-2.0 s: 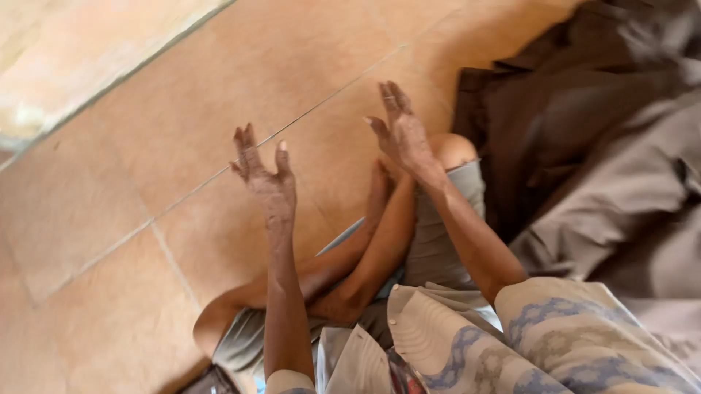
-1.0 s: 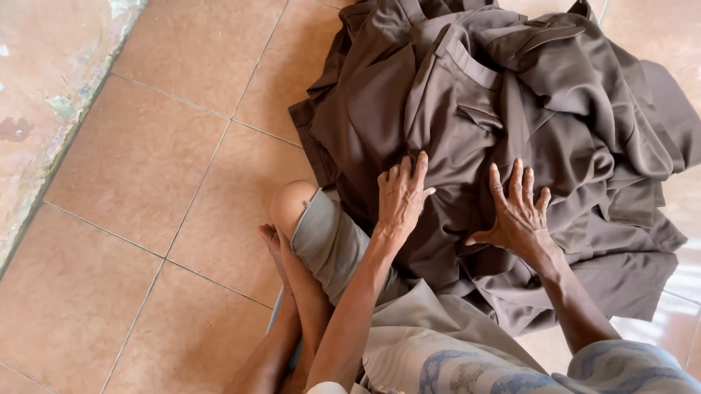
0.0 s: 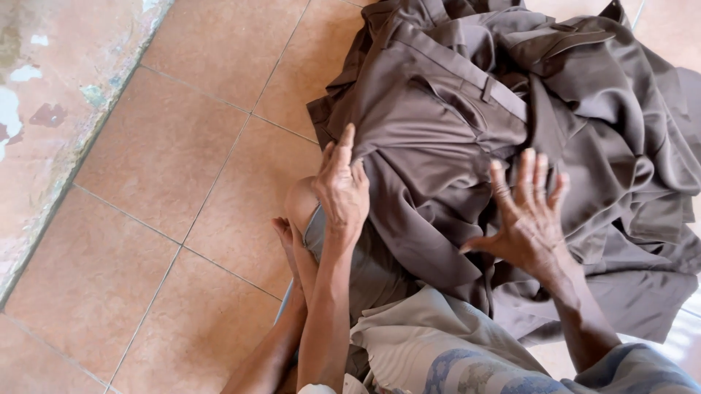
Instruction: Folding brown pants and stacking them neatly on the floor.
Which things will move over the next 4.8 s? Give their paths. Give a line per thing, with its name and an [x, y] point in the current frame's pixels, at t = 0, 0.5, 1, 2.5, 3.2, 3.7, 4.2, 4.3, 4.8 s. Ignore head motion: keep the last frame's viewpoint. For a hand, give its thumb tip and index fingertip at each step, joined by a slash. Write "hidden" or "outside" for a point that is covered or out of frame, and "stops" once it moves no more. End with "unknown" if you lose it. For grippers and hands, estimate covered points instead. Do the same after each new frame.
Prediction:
brown pants: [438, 148] [271, 224] [170, 375] [223, 352] [245, 367] outside outside outside outside
left hand: [355, 163]/[349, 126] [159, 277]/[140, 271] outside [252, 374]/[222, 377] [281, 365]/[266, 356] [279, 371]/[249, 366] outside outside outside
right hand: [467, 251]/[497, 163] [336, 259]/[336, 182] [182, 334]/[179, 330] [262, 371]/[254, 334] [276, 287]/[255, 319] [253, 344]/[235, 337] outside outside/[211, 390] [282, 352]/[282, 341]

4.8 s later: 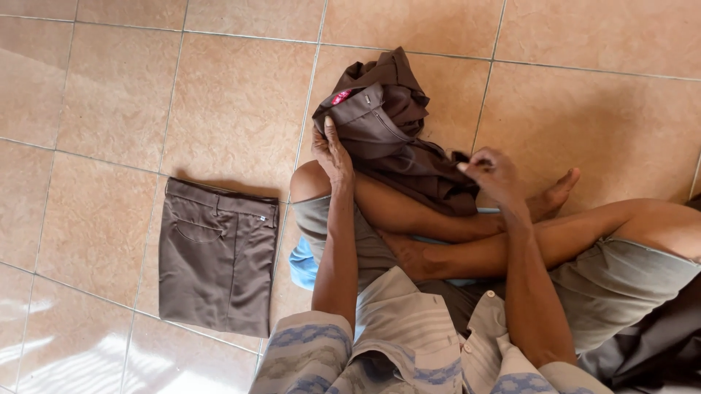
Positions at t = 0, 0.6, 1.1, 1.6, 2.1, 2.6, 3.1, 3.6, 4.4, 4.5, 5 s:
brown pants: [383, 131] [369, 142] [432, 130] [464, 108] [458, 108] [469, 104] [462, 113] [447, 111] [412, 117] [418, 124] [447, 109]
left hand: [328, 118]/[338, 122] [316, 172]/[318, 175] [327, 142]/[331, 143] [382, 71]/[387, 68] [510, 118]/[521, 101] [481, 78]/[485, 56] [511, 105]/[521, 89] [461, 81]/[449, 72] [260, 121]/[271, 124] [269, 117]/[277, 119] [268, 120]/[275, 122]
right hand: [460, 168]/[469, 164] [425, 130]/[427, 101] [565, 85]/[560, 63] [506, 189]/[512, 164] [558, 117]/[545, 114] [546, 125]/[543, 123] [536, 136]/[541, 116] [530, 123]/[557, 90] [565, 153]/[613, 97] [532, 168]/[521, 113] [537, 149]/[558, 115]

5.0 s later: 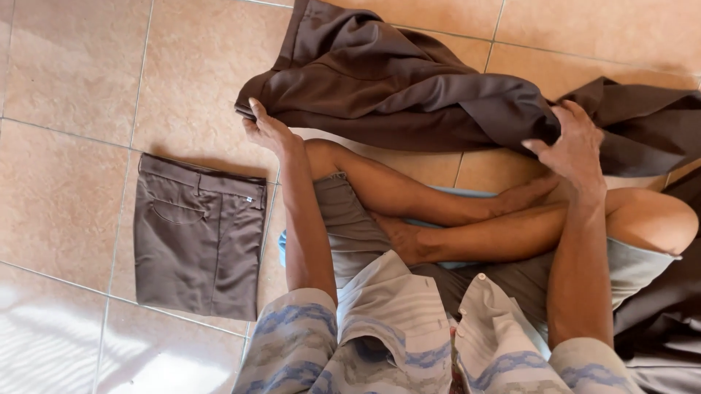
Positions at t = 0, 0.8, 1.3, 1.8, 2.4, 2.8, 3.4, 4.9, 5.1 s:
brown pants: [444, 98] [463, 99] [463, 98] [467, 96] [498, 96] [496, 98] [434, 112] [429, 85] [416, 83]
left hand: [251, 104]/[259, 105] [252, 103]/[258, 106] [255, 97]/[250, 105] [255, 97]/[251, 105] [386, 110]/[361, 65] [437, 77]/[457, 58] [331, 81]/[344, 55] [409, 134]/[410, 107] [358, 129]/[358, 100]
right hand: [530, 143]/[553, 109] [556, 126]/[576, 106] [503, 121]/[505, 118] [492, 137]/[489, 133] [516, 107]/[511, 104] [506, 111]/[507, 109] [542, 122]/[549, 128] [493, 146]/[504, 121] [496, 141]/[512, 145]

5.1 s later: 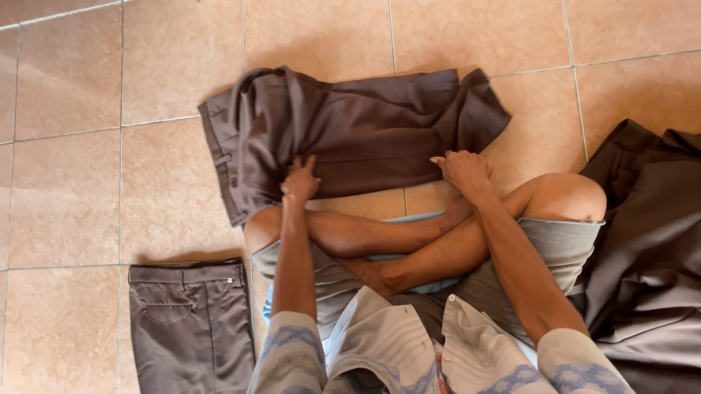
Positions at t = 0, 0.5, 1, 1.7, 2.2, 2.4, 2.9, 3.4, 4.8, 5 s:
brown pants: [356, 131] [335, 137] [309, 138] [326, 134] [321, 134] [326, 134] stops
left hand: [319, 181]/[313, 157] [348, 169]/[324, 147] [283, 159]/[286, 160] [344, 161]/[338, 156] [335, 153]/[331, 154] [295, 146]/[294, 147] [414, 170]/[401, 134] [342, 196]/[334, 177] [328, 190]/[326, 183] [329, 189]/[330, 181]
right hand: [437, 163]/[453, 163] [469, 156]/[483, 148] [366, 139]/[366, 126] [447, 147]/[486, 119] [426, 163]/[451, 138] [426, 165]/[451, 139] [450, 165]/[460, 157] [467, 141]/[497, 107] [472, 149]/[482, 136] [491, 154]/[490, 151]

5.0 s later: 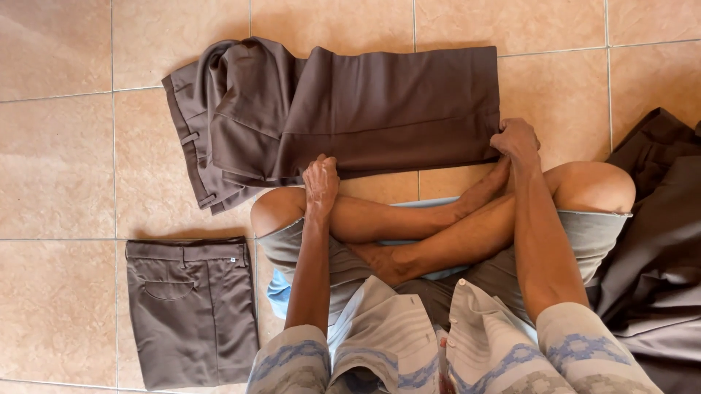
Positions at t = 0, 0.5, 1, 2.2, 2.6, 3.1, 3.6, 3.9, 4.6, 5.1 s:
brown pants: [331, 115] [340, 118] [351, 120] [346, 113] [343, 112] [299, 114] [367, 101] [378, 103] [346, 109] [346, 112]
left hand: [332, 178]/[333, 169] [334, 160]/[333, 160] [322, 161]/[288, 152] [364, 167]/[367, 171] [374, 181]/[373, 155] [377, 180]/[371, 167] [381, 178]/[369, 171] [365, 164]/[358, 163] [343, 148]/[342, 146] [347, 159]/[346, 165]
right hand: [504, 143]/[503, 140] [499, 118]/[511, 130] [528, 115]/[531, 126] [535, 108]/[542, 116] [523, 86]/[527, 83] [414, 116]/[428, 120] [546, 97]/[553, 90] [461, 102]/[487, 96] [387, 114]/[391, 110] [490, 114]/[498, 119]

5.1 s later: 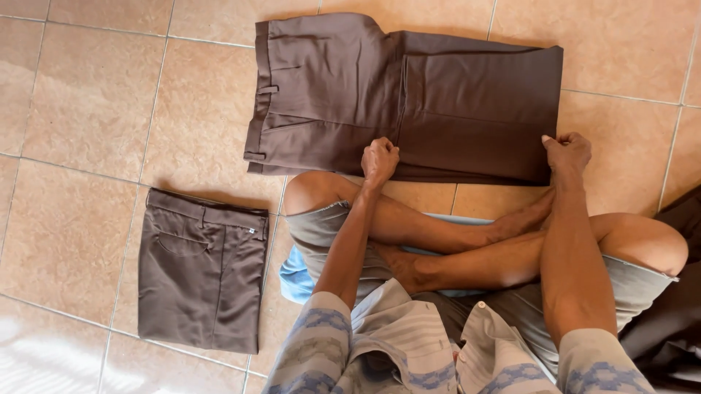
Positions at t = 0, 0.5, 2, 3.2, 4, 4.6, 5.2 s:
brown pants: [403, 104] [408, 107] [408, 113] [426, 121] [429, 114] [382, 87] [430, 106]
left hand: [394, 151]/[392, 156] [402, 150]/[407, 126] [448, 134]/[436, 125] [357, 140]/[351, 140] [364, 140]/[347, 138] [379, 56]/[381, 27] [445, 226]/[442, 226]
right hand: [549, 139]/[555, 144] [545, 137]/[553, 138] [512, 146]/[509, 162] [489, 143]/[502, 149] [450, 146]/[473, 122] [470, 134]/[460, 132] [437, 147]/[446, 145]

